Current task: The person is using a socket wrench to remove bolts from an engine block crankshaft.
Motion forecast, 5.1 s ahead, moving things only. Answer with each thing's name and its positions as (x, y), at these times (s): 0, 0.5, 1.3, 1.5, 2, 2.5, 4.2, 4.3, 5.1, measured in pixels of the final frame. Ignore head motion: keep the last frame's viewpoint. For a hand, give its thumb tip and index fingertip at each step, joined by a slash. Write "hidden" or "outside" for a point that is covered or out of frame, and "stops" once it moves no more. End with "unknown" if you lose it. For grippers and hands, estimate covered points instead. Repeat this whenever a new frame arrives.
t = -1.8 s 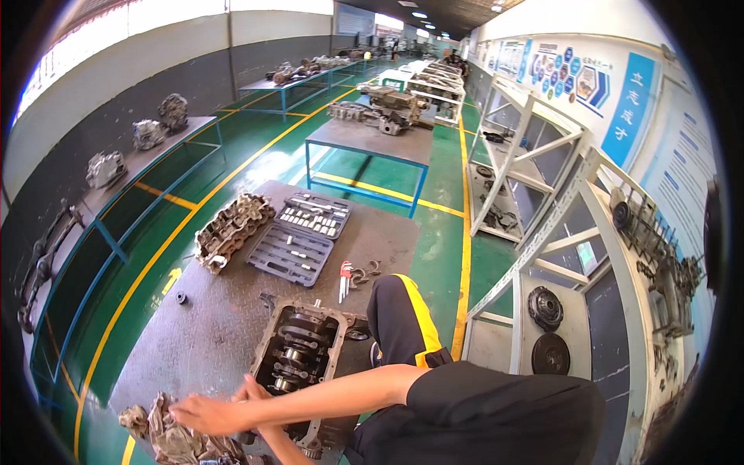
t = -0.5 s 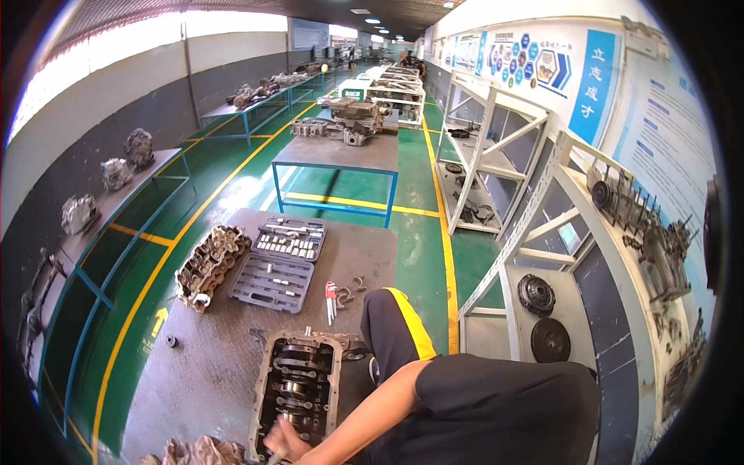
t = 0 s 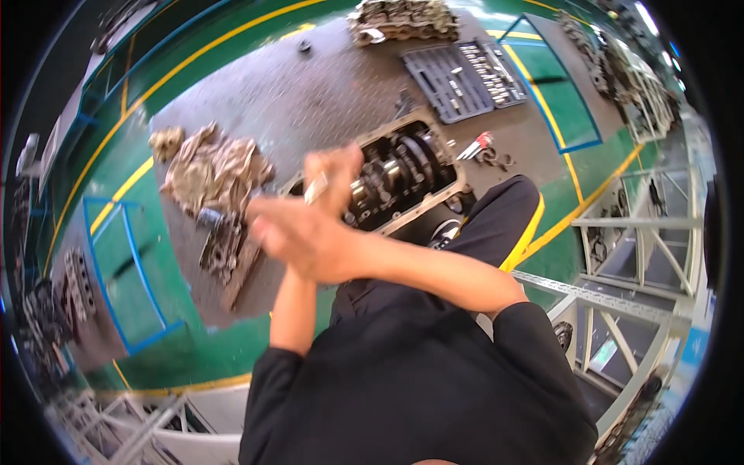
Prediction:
steel speed-handle socket wrench: (316, 188) (286, 186) (294, 198) (299, 194) (326, 208) (343, 235) (279, 229) (295, 227) (332, 255)
left hand: (349, 169)/(345, 176) (281, 163)/(289, 176) (363, 157)/(358, 171) (352, 160)/(344, 166) (367, 169)/(351, 194) (361, 228)/(341, 246) (322, 201)/(322, 205) (308, 192)/(309, 196) (349, 248)/(343, 249)
right hand: (266, 212)/(264, 198) (290, 181)/(285, 189) (221, 233)/(215, 218) (243, 215)/(236, 204) (319, 219)/(327, 239) (405, 257)/(392, 278) (254, 272)/(271, 266) (254, 267)/(273, 261) (243, 251)/(252, 246)

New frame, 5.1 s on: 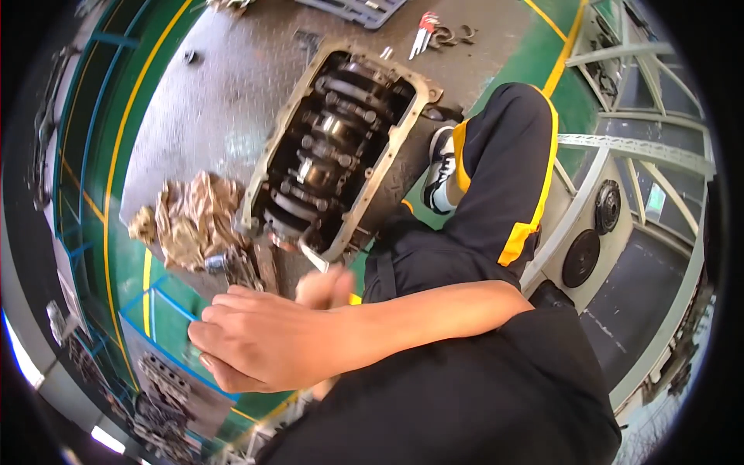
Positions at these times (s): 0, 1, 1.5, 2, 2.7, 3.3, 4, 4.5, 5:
steel speed-handle socket wrench: (319, 267) (300, 251) (233, 296) (227, 263) (224, 280) (213, 283) (246, 218) (223, 248) (267, 212)
left hand: (344, 227)/(339, 230) (328, 180)/(334, 197) (244, 242)/(263, 262) (237, 222)/(249, 240) (236, 236)/(248, 245) (222, 241)/(234, 251) (295, 168)/(288, 182) (224, 218)/(245, 223) (326, 209)/(313, 201)
right hand: (219, 358)/(222, 351) (261, 339)/(260, 328) (191, 307)/(202, 299) (179, 251)/(200, 249) (159, 280)/(185, 272) (167, 292)/(187, 285) (181, 294)/(214, 292) (185, 245)/(199, 243) (202, 332)/(192, 311)

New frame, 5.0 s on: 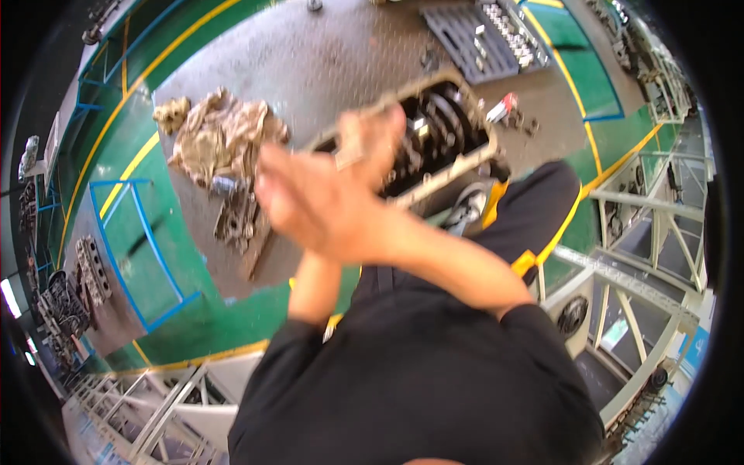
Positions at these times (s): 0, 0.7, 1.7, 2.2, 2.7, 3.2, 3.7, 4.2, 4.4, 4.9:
steel speed-handle socket wrench: (350, 157) (354, 176) (317, 180) (326, 172) (329, 199) (361, 227) (385, 226) (182, 285) (233, 261) (262, 218)
small chrome socket: hidden hidden hidden hidden hidden hidden hidden (283, 202) (263, 183) (245, 165)
left hand: (370, 194)/(360, 183) (406, 166)/(391, 170) (340, 141)/(344, 153) (340, 135)/(341, 152) (329, 184)/(338, 195) (414, 219)/(407, 215) (435, 196)/(416, 191) (149, 239)/(181, 269) (206, 219)/(218, 234) (263, 200)/(263, 205)
right hand: (281, 193)/(285, 170) (254, 197)/(265, 187) (339, 194)/(340, 201) (355, 167)/(361, 175) (356, 164)/(345, 172) (365, 188)/(350, 186) (320, 224)/(320, 190) (358, 176)/(360, 153) (354, 200)/(343, 167) (357, 192)/(349, 171)

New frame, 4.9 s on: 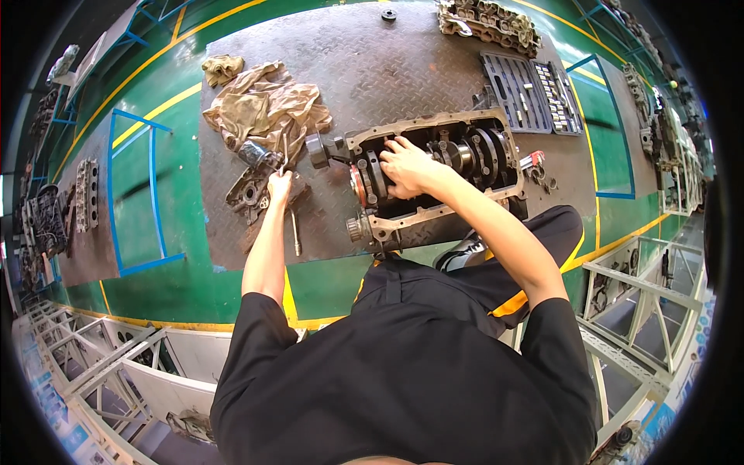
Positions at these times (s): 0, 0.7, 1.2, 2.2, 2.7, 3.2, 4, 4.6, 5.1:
curved metal bearing cap: (379, 174) (396, 179) (399, 183) (399, 187) (424, 166) (579, 180) (541, 212) (533, 199) (533, 199)
left hand: (289, 171)/(287, 177) (397, 219)/(399, 203) (399, 199)/(402, 193) (402, 207)/(404, 201) (418, 196)/(412, 192) (551, 185)/(551, 173) (276, 221)/(273, 211) (296, 214)/(281, 210) (272, 180)/(278, 187)
right hand: (394, 188)/(391, 167) (394, 177)/(390, 168) (391, 174)/(389, 165) (393, 177)/(390, 168) (439, 171)/(440, 148) (561, 201)/(581, 183) (532, 215)/(535, 217) (572, 232)/(571, 226) (614, 262)/(615, 254)

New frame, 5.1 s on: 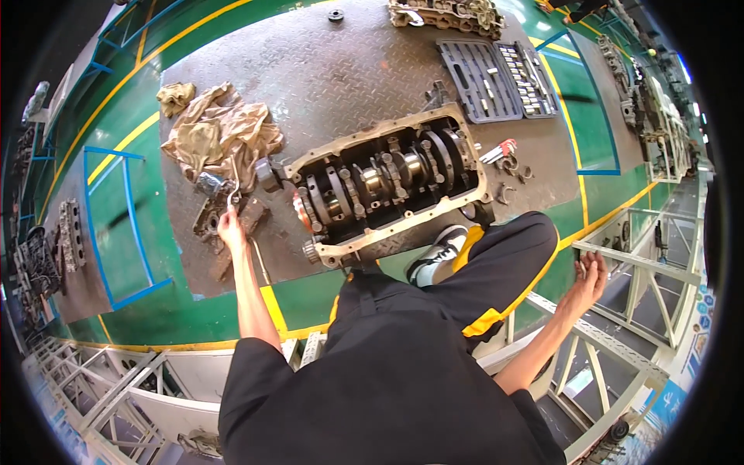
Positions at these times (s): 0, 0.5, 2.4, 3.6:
steel speed-handle socket wrench: (236, 209) (207, 339) hidden (431, 390)
small chrome socket: (232, 159) (370, 288) (492, 72) hidden
left hand: (230, 208)/(237, 214) (149, 350)/(191, 352) outside/(168, 434) (253, 451)/(290, 412)
right hand: (595, 264)/(597, 254) (318, 304)/(326, 291) (492, 81)/(493, 75) (536, 205)/(547, 160)

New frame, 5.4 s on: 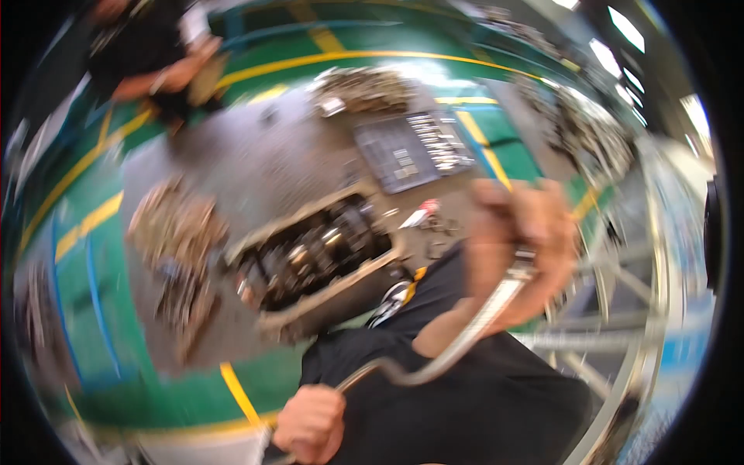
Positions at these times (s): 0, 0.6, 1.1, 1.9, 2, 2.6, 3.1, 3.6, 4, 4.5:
steel speed-handle socket wrench: (372, 367) (413, 386) (367, 383) (397, 162) (404, 163) (400, 140) (403, 160) (426, 147) (436, 185) (407, 190)
large chrome socket: (525, 246) (549, 268) (490, 229) (407, 196) (407, 196) (399, 193) hidden hidden hidden hidden
left hand: (302, 440)/(314, 439) (300, 437)/(299, 442) (283, 416)/(302, 425) (407, 155)/(397, 153) (407, 160)/(397, 159) (405, 141)/(394, 142) (406, 166)/(398, 196) (455, 147)/(441, 146) (448, 187)/(439, 193) (415, 182)/(412, 179)
right hand: (543, 216)/(541, 224) (568, 233)/(557, 258) (507, 204)/(497, 219) (432, 87)/(420, 140) (439, 95)/(424, 140) (441, 90)/(430, 104) (424, 75)/(409, 92) (462, 116)/(451, 138) (427, 133)/(414, 125) (409, 124)/(401, 141)

